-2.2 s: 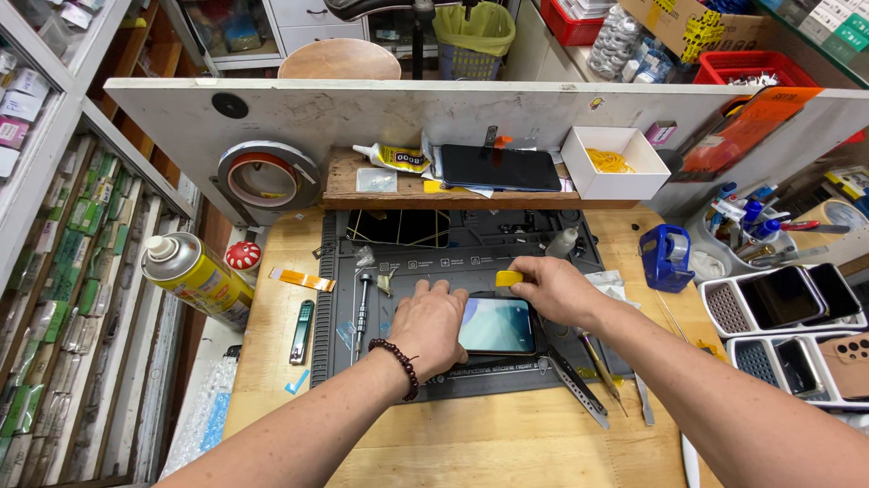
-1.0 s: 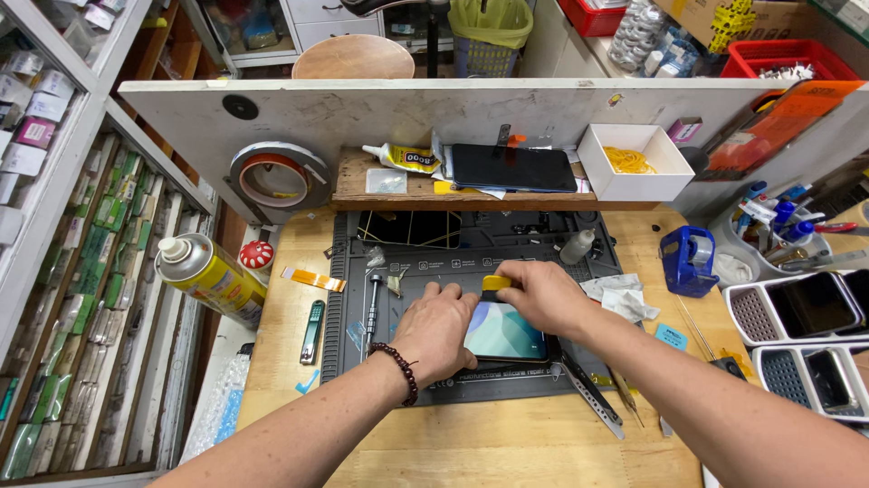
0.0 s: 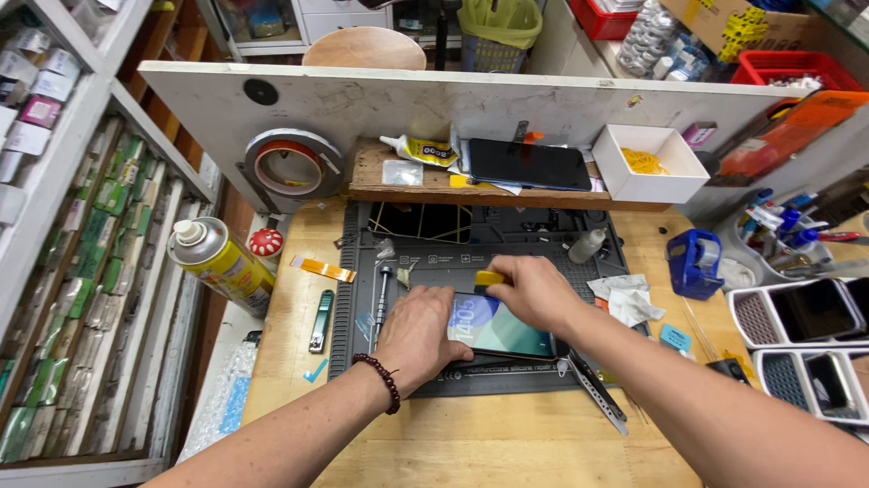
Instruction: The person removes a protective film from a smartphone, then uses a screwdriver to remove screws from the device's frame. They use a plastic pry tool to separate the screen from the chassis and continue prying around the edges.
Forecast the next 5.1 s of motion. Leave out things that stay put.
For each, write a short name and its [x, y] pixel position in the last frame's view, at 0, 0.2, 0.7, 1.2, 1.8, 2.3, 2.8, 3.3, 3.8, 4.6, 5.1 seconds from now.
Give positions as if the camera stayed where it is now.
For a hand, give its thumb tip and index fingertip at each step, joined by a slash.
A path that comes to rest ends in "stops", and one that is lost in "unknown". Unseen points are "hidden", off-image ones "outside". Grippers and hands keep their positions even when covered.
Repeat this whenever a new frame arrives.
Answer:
yellow-handled pry tool: [489, 281] [489, 277] [472, 286] [471, 286] [472, 275] [468, 276] [466, 285] [516, 283] [518, 276] [531, 278] [553, 249]
left hand: [468, 356]/[449, 313] [468, 357]/[447, 315] [469, 357]/[449, 309] [470, 358]/[448, 308] [470, 356]/[441, 290] [468, 357]/[440, 302] [481, 354]/[447, 304] [491, 357]/[478, 300] [496, 363]/[484, 306] stops
right hand: [490, 291]/[493, 280] [487, 288]/[484, 273] [479, 291]/[476, 283] [478, 293]/[475, 283] [470, 287]/[467, 272] [469, 285]/[466, 268] [481, 291]/[476, 284] [520, 294]/[517, 284] [518, 284]/[511, 271] [526, 284]/[519, 274] [547, 253]/[543, 245]

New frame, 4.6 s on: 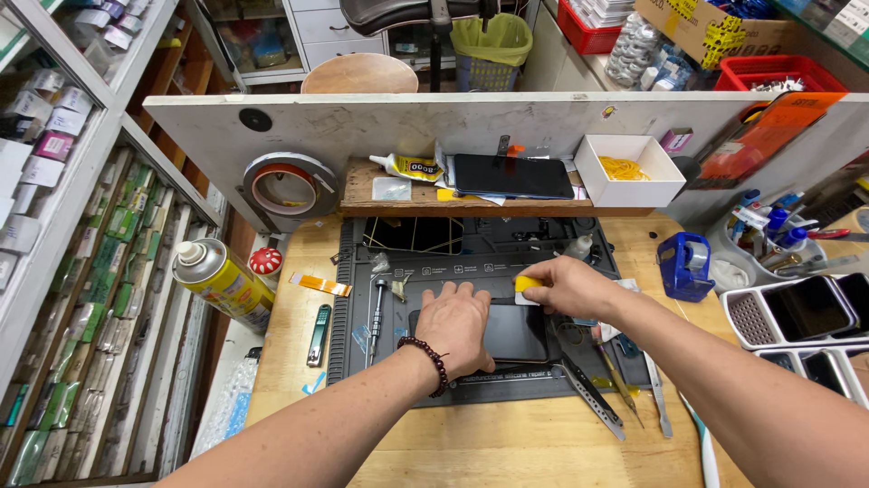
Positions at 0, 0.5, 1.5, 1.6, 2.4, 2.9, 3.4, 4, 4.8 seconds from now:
black smartphone: [489, 333] [489, 333] [455, 327] [457, 330] [489, 309] [490, 321] [489, 323] stops
yellow-handled pry tool: [525, 287] [546, 258] [533, 304] [537, 306] [536, 308] [524, 276] [505, 284] [501, 284] [493, 289]
left hand: [490, 373]/[479, 314] [487, 374]/[476, 315] [449, 326]/[448, 321] [450, 332]/[447, 328] [436, 267]/[445, 279] [454, 281]/[465, 288] [451, 278]/[466, 294] stops
right hand: [521, 293]/[514, 284] [540, 262]/[536, 255] [524, 312]/[525, 305] [529, 311]/[531, 307] [533, 314]/[527, 317] [528, 287]/[526, 269] [514, 291]/[505, 274] [512, 293]/[502, 273] [505, 300]/[495, 280]

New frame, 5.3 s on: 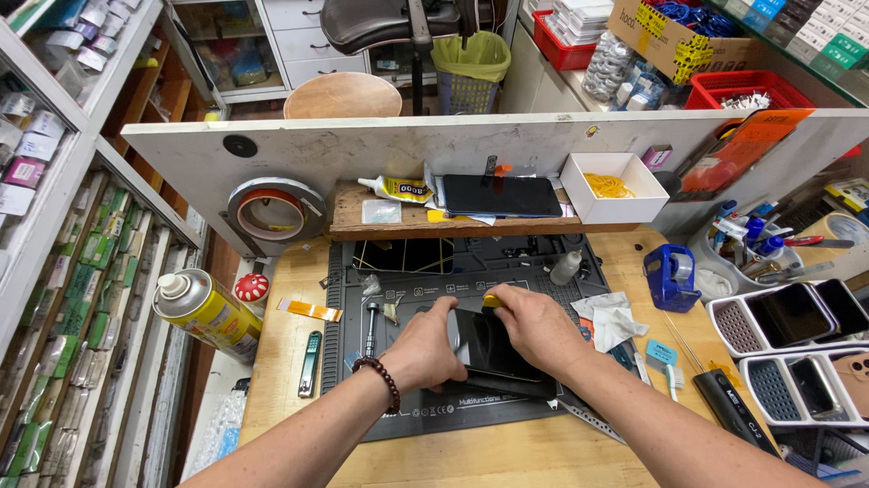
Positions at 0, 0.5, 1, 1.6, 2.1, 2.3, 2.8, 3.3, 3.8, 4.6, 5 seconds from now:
black smartphone: [483, 346] [484, 351] [482, 349] [483, 351] [483, 352] [484, 351] [486, 350] [484, 349] [486, 350] [466, 352] [471, 349]
yellow-handled pry tool: [492, 301] [494, 304] [486, 307] [487, 307] [485, 308] [485, 310] [489, 313] [485, 312] [490, 314] [457, 312] [458, 310]
left hand: [461, 378]/[452, 303] [456, 390]/[451, 325] [454, 388]/[445, 323] [458, 392]/[450, 317] [458, 392]/[451, 320] [459, 393]/[450, 322] [450, 385]/[438, 322] [449, 386]/[442, 325] [448, 385]/[432, 321] [450, 386]/[436, 330] [449, 388]/[439, 321]
right hand: [496, 311]/[490, 298] [500, 314]/[492, 292] [493, 314]/[484, 297] [491, 315]/[485, 303] [489, 315]/[483, 305] [490, 317]/[484, 307] [497, 322]/[487, 306] [491, 319]/[486, 305] [497, 323]/[494, 310] [466, 316]/[464, 311] [462, 317]/[456, 301]

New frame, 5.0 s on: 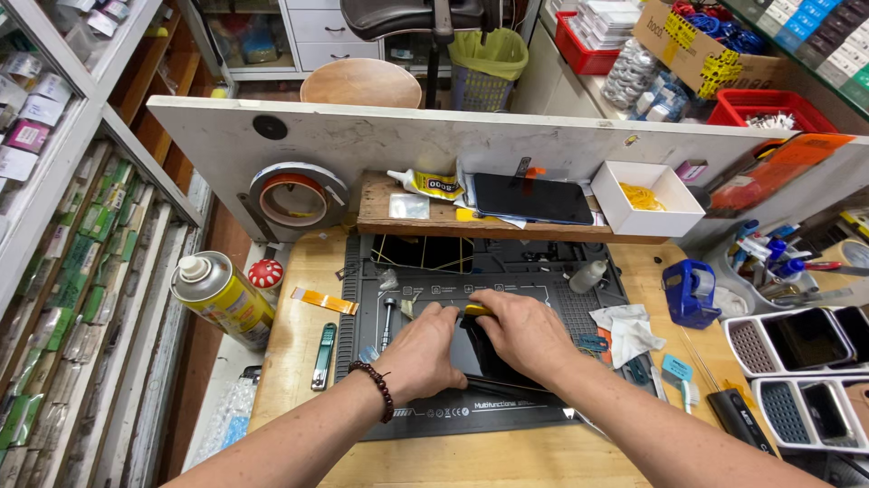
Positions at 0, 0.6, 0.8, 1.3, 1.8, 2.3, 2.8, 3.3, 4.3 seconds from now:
right hand: [480, 318]/[473, 301] [473, 316]/[467, 307] [473, 315]/[468, 304] [470, 305]/[470, 294] [472, 320]/[466, 308] [470, 308]/[466, 289] [467, 305]/[464, 284] [480, 319]/[474, 297] [479, 320]/[471, 294]

